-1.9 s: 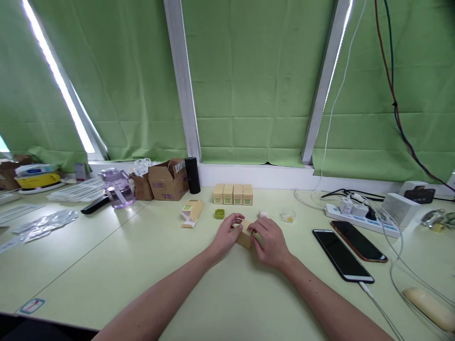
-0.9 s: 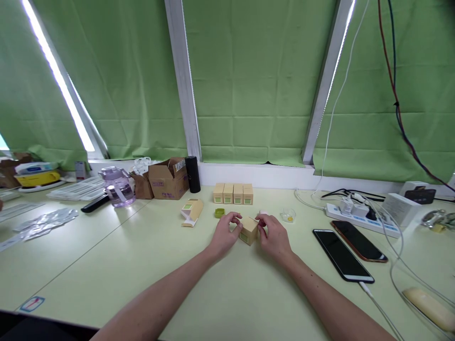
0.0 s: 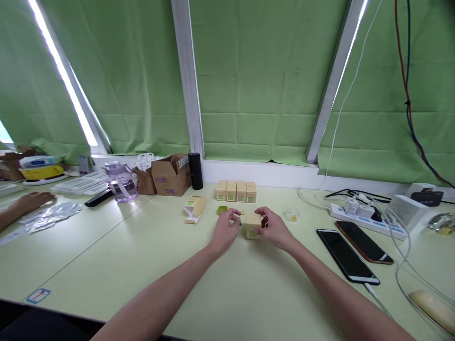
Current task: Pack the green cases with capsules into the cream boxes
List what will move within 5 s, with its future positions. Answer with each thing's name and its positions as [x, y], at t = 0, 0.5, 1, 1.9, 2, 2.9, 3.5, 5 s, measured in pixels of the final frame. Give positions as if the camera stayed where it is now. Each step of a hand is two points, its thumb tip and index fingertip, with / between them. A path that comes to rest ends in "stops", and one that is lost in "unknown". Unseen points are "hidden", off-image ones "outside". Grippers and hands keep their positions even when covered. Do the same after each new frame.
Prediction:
small cream box: [253, 226] [268, 192] [261, 195] [260, 191] stops
green plastic case: [222, 209] [222, 209] [222, 209] [222, 209] [222, 209] [223, 210] [234, 212] [251, 217]
left hand: [236, 220]/[240, 216] [239, 223]/[242, 218] [240, 223]/[244, 219] [240, 224]/[246, 222] [240, 224]/[246, 223] [221, 217]/[220, 200] [233, 219]/[235, 207] [246, 222]/[248, 212]
right hand: [257, 229]/[255, 215] [270, 195]/[271, 183] [262, 203]/[262, 200] [258, 198]/[257, 193] [259, 199]/[257, 193] [252, 228]/[249, 224] [255, 225]/[252, 219] [255, 224]/[256, 211]

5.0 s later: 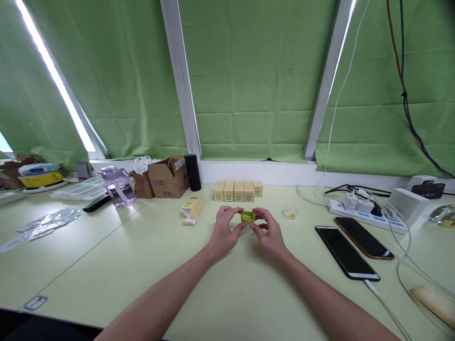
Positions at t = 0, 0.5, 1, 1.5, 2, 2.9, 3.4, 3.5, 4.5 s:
green plastic case: [247, 217] [247, 216] [247, 218] [249, 216] [250, 216] [240, 212] [234, 208] [234, 208] [243, 215]
left hand: [243, 222]/[244, 212] [241, 220]/[242, 211] [242, 218]/[241, 215] [240, 218]/[242, 218] [242, 219]/[243, 223] [242, 218]/[240, 205] [233, 210]/[231, 200] [234, 211]/[232, 201] [245, 221]/[240, 209]
right hand: [252, 224]/[252, 211] [253, 219]/[251, 210] [250, 226]/[249, 210] [251, 223]/[251, 212] [253, 221]/[251, 214] [250, 222]/[245, 222] [246, 222]/[238, 218] [244, 220]/[237, 218] [255, 216]/[253, 215]

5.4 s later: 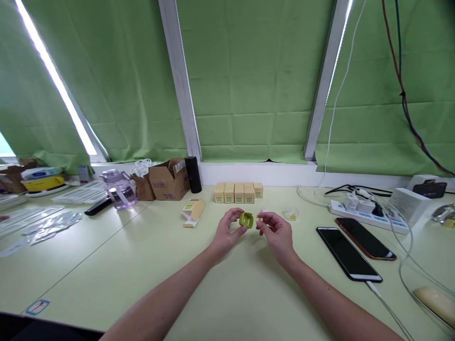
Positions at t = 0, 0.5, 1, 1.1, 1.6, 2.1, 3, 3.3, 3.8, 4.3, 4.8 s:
small metal prong insert: [257, 221] [251, 223] hidden hidden hidden hidden [247, 223] stops
left hand: [249, 227]/[243, 213] [251, 231]/[247, 216] [253, 234]/[250, 219] [253, 234]/[250, 219] [252, 236]/[251, 221] [253, 233]/[250, 219] [246, 221]/[246, 221] [250, 222]/[248, 225] stops
right hand: [257, 220]/[257, 217] [257, 226]/[252, 223] [258, 226]/[254, 227] [258, 226]/[254, 227] [256, 226]/[252, 229] [257, 227]/[250, 224] [258, 230]/[251, 215] stops

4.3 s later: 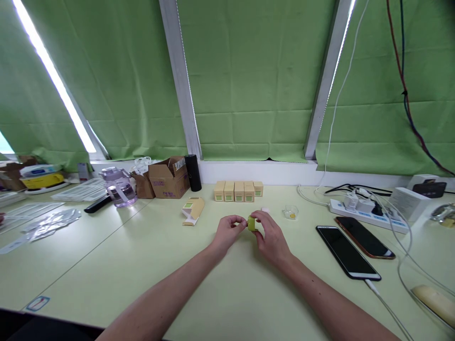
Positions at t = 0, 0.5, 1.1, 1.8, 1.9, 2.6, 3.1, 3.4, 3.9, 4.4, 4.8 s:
green plastic case: [252, 224] [252, 223] [253, 222] [253, 220] [251, 221] [249, 220] [250, 219] [249, 219] [255, 214] [253, 221] [249, 226]
left hand: [249, 222]/[247, 225] [249, 221]/[246, 224] [248, 221]/[245, 223] [242, 227]/[243, 211] [244, 230]/[247, 212] [246, 228]/[247, 214] [246, 227]/[248, 213] [246, 227]/[247, 213] [240, 227]/[246, 210] [245, 229]/[253, 215] [245, 229]/[253, 219]
right hand: [258, 230]/[250, 217] [259, 229]/[251, 217] [258, 229]/[251, 217] [257, 227]/[251, 214] [257, 227]/[250, 219] [257, 227]/[245, 219] [257, 226]/[247, 221] [257, 226]/[246, 222] [259, 216]/[258, 215] [258, 216]/[257, 223] [255, 220]/[255, 228]

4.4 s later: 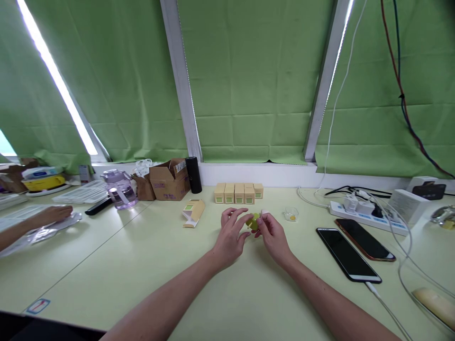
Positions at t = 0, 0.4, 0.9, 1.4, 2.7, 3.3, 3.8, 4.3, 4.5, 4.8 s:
green plastic case: [254, 223] [250, 228] [243, 218] [242, 215] [242, 215] [246, 220] [247, 222] stops
pale pink capsule: [265, 212] [265, 212] [264, 214] [263, 213] [261, 223] [256, 221] stops
small metal prong insert: [250, 228] [246, 229] [239, 219] [235, 216] [235, 217] [238, 219] [240, 221] [241, 223] stops
left hand: [245, 231]/[253, 217] [245, 231]/[254, 221] [243, 225]/[243, 211] [244, 222]/[241, 210] [244, 220]/[241, 209] [246, 228]/[245, 213] [247, 231]/[247, 215] [249, 232]/[247, 217] stops
right hand: [258, 218]/[258, 225] [255, 222]/[256, 230] [269, 218]/[266, 211] [267, 216]/[261, 213] [256, 227]/[257, 219] [254, 218]/[253, 219] [254, 220]/[252, 223] stops

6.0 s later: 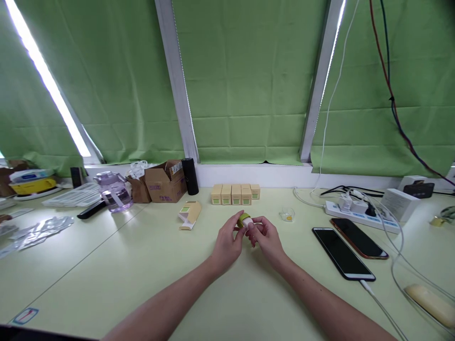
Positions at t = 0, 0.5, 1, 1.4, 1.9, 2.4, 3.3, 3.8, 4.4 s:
right hand: [249, 223]/[250, 225] [249, 231]/[243, 222] [249, 231]/[244, 224] [250, 230]/[243, 222] [250, 230]/[243, 220] [251, 230]/[243, 223] [250, 230]/[243, 224] [250, 230]/[243, 224] [249, 232]/[244, 217]

